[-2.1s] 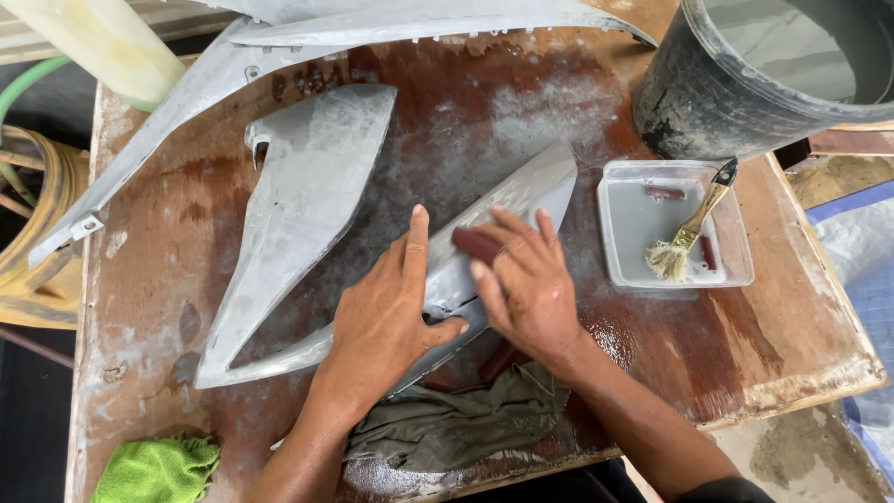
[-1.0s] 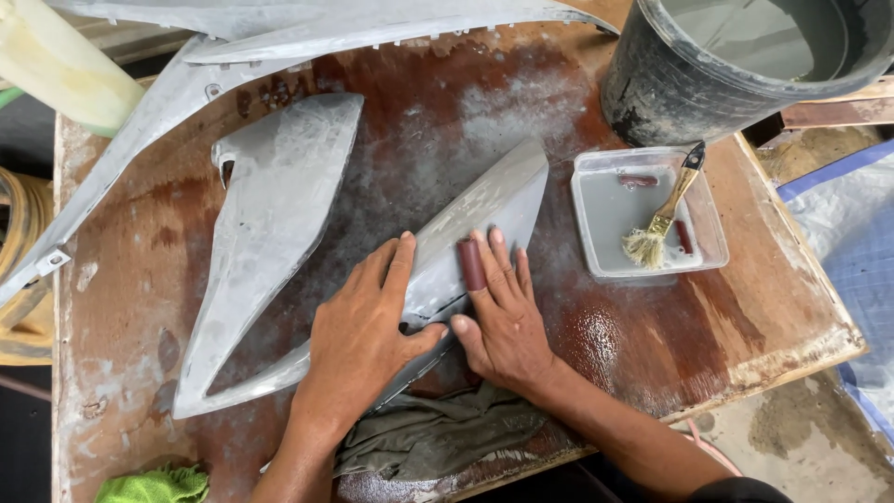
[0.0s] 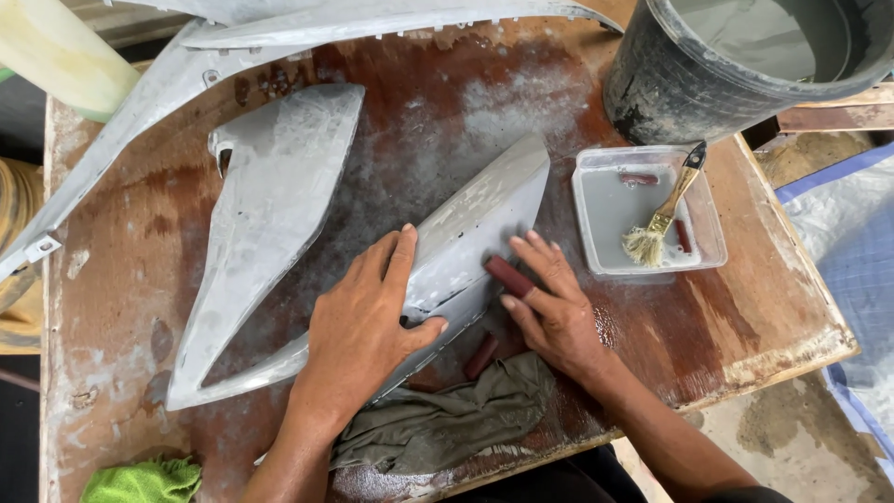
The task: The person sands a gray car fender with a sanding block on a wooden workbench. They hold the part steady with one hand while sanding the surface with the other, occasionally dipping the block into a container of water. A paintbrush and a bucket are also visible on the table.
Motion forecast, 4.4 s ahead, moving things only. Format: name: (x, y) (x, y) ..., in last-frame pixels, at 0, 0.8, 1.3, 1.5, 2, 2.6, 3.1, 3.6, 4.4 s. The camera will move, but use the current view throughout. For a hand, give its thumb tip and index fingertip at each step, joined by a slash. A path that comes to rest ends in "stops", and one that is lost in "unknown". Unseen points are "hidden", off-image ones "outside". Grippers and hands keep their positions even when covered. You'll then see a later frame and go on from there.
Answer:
gray V-shaped fender panel: (433, 272) (420, 276) (369, 296) (372, 292) (374, 289) stops
maroon sandpaper roll: (508, 277) (462, 295) (446, 294) (426, 302) (421, 300) (427, 296) (425, 298) (425, 298) (434, 290)
left hand: (438, 324)/(404, 231) (433, 337)/(399, 239) (349, 359)/(346, 303) (353, 355)/(346, 291) (356, 353)/(350, 289) (354, 352)/(353, 289) (357, 346)/(357, 284) stops
right hand: (505, 301)/(494, 275) (473, 308)/(450, 298) (449, 299)/(429, 297) (430, 308)/(413, 304) (427, 310)/(418, 302) (433, 308)/(422, 299) (429, 307)/(420, 298) (430, 309)/(421, 301) (438, 304)/(426, 294)

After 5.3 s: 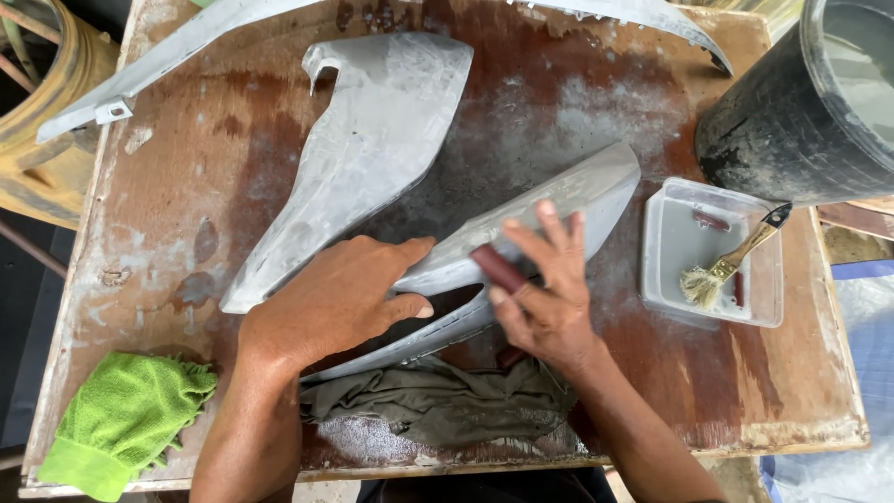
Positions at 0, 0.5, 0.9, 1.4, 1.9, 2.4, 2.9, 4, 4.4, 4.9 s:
maroon sandpaper roll: (497, 268) (472, 281) (503, 267) (527, 279) (535, 281) (504, 298) (508, 303) (535, 287) (498, 285) (490, 287)
left hand: (425, 317)/(414, 282) (426, 308)/(427, 243) (425, 309)/(424, 245) (422, 308)/(428, 245) (423, 307)/(422, 241) (414, 315)/(414, 265) (412, 321)/(411, 280) (419, 319)/(416, 254) stops
right hand: (492, 282)/(481, 263) (465, 295)/(456, 276) (495, 279)/(484, 262) (525, 291)/(518, 280) (535, 293)/(526, 285) (512, 315)/(521, 320) (513, 316)/(494, 293) (533, 302)/(526, 293) (498, 295)/(486, 279) (490, 295)/(478, 280)

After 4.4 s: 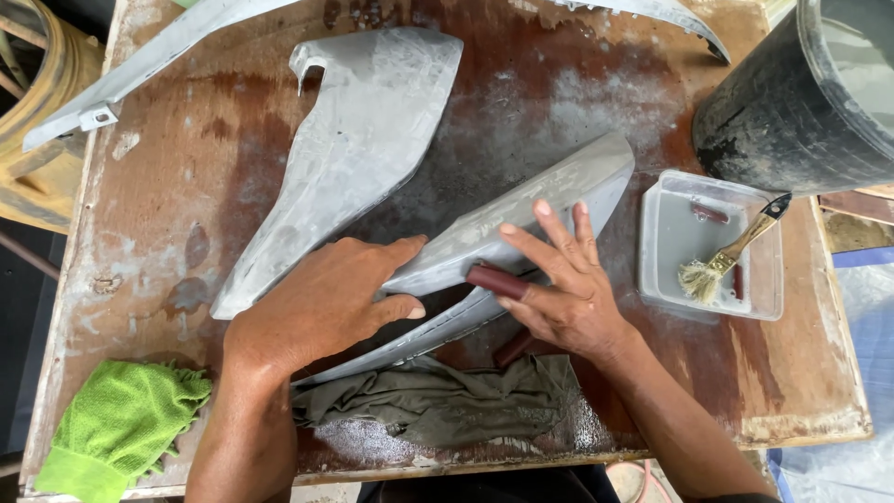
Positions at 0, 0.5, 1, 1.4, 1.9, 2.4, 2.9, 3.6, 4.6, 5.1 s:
gray V-shaped fender panel: (450, 250) (453, 251) (451, 250) (453, 249) (452, 252) (454, 252) (471, 251) (477, 249) (471, 247) (466, 246)
maroon sandpaper roll: (497, 282) (489, 284) (482, 280) (490, 279) (497, 274) (507, 266) (567, 227) (575, 218) (565, 199) (519, 211)
left hand: (420, 314)/(416, 253) (431, 315)/(417, 251) (426, 308)/(415, 249) (435, 308)/(414, 250) (441, 288)/(424, 228) (454, 277)/(427, 240) (460, 283)/(431, 235) (468, 281)/(436, 245) (469, 280)/(430, 246) (457, 286)/(433, 241)
right hand: (497, 292)/(485, 276) (489, 292)/(476, 278) (484, 291)/(470, 277) (485, 293)/(476, 277) (493, 288)/(483, 268) (499, 276)/(492, 258) (556, 243)/(553, 217) (568, 232)/(564, 212) (559, 223)/(557, 201) (513, 232)/(516, 241)

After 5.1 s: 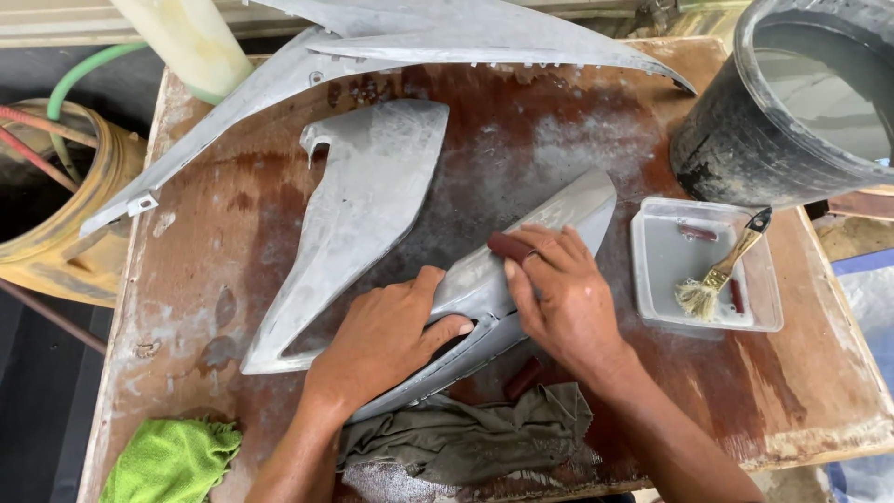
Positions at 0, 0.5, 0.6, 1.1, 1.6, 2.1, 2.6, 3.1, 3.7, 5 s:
maroon sandpaper roll: (510, 247) (469, 252) (456, 256) (504, 231) (455, 255) (459, 252) (536, 205) (551, 207) (537, 232) (558, 238)
left hand: (460, 321)/(438, 282) (461, 323)/(434, 289) (462, 319)/(427, 308) (465, 327)/(446, 265) (466, 322)/(431, 311) (465, 324)/(438, 299) (466, 326)/(451, 265) stops
right hand: (506, 267)/(512, 274) (471, 270)/(487, 286) (466, 278)/(463, 267) (508, 248)/(502, 245) (464, 253)/(477, 265) (473, 260)/(493, 272) (548, 206)/(538, 208) (560, 221)/(547, 217) (542, 258)/(530, 242) (559, 258)/(549, 244)

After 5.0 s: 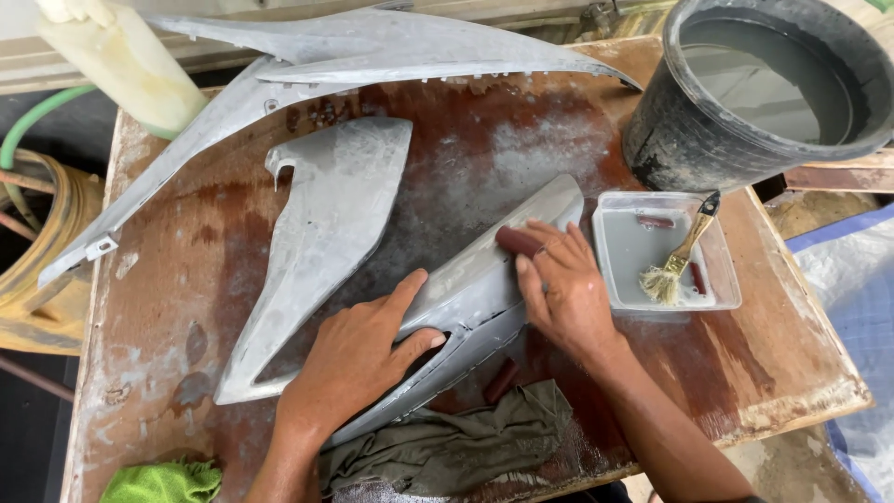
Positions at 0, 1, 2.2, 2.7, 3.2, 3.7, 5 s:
gray V-shaped fender panel: (437, 300) (467, 289) (449, 296) stops
maroon sandpaper roll: (518, 242) (531, 236) (540, 235) (523, 245) (469, 242) (529, 205) (575, 234)
left hand: (439, 331)/(413, 282) (480, 316)/(446, 254) (463, 327)/(424, 264) stops
right hand: (521, 261)/(511, 249) (531, 254)/(520, 258) (542, 255)/(533, 241) (524, 264)/(527, 290) (477, 242)/(479, 256) (541, 199)/(534, 209) (572, 252)/(578, 276)

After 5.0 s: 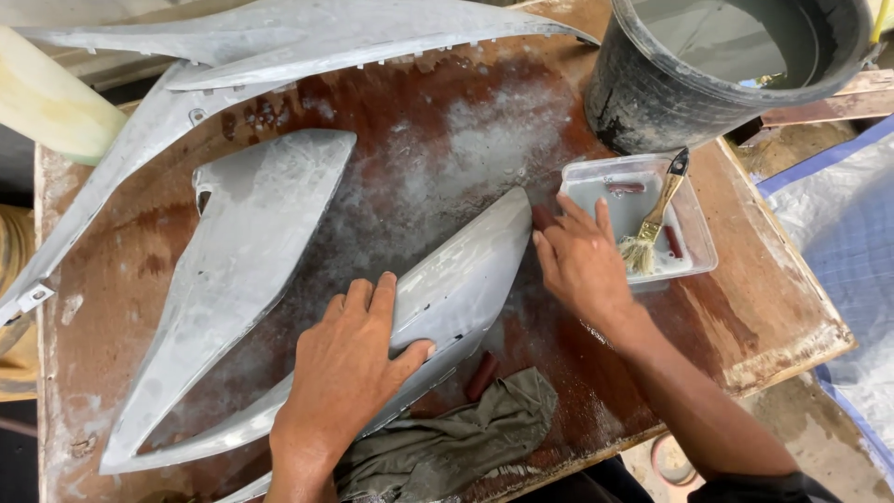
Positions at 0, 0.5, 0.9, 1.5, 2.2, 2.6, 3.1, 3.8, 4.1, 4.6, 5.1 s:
gray V-shaped fender panel: (409, 312) (411, 312) (412, 310) (414, 310) (414, 311) (412, 313) (412, 312) (411, 312) (412, 312) (428, 308) (400, 327)
maroon sandpaper roll: (543, 219) (540, 241) (520, 288) (532, 268) (500, 307) (501, 293) (483, 297) (506, 249) (515, 232) (512, 249) (658, 205)
left hand: (428, 341)/(386, 282) (429, 341)/(385, 282) (430, 341)/(385, 279) (431, 342)/(387, 281) (431, 342)/(387, 282) (430, 344)/(385, 283) (429, 343)/(383, 283) (429, 344)/(386, 285) (428, 344)/(386, 283) (431, 345)/(411, 284) (604, 315)/(607, 278)
right hand: (542, 239)/(552, 262) (531, 262)/(541, 289) (509, 317)/(521, 331) (504, 302)/(519, 291) (473, 357)/(501, 287) (478, 342)/(497, 277) (464, 344)/(477, 282) (499, 282)/(500, 278) (516, 257)/(517, 254) (515, 275)/(502, 248) (650, 221)/(661, 228)

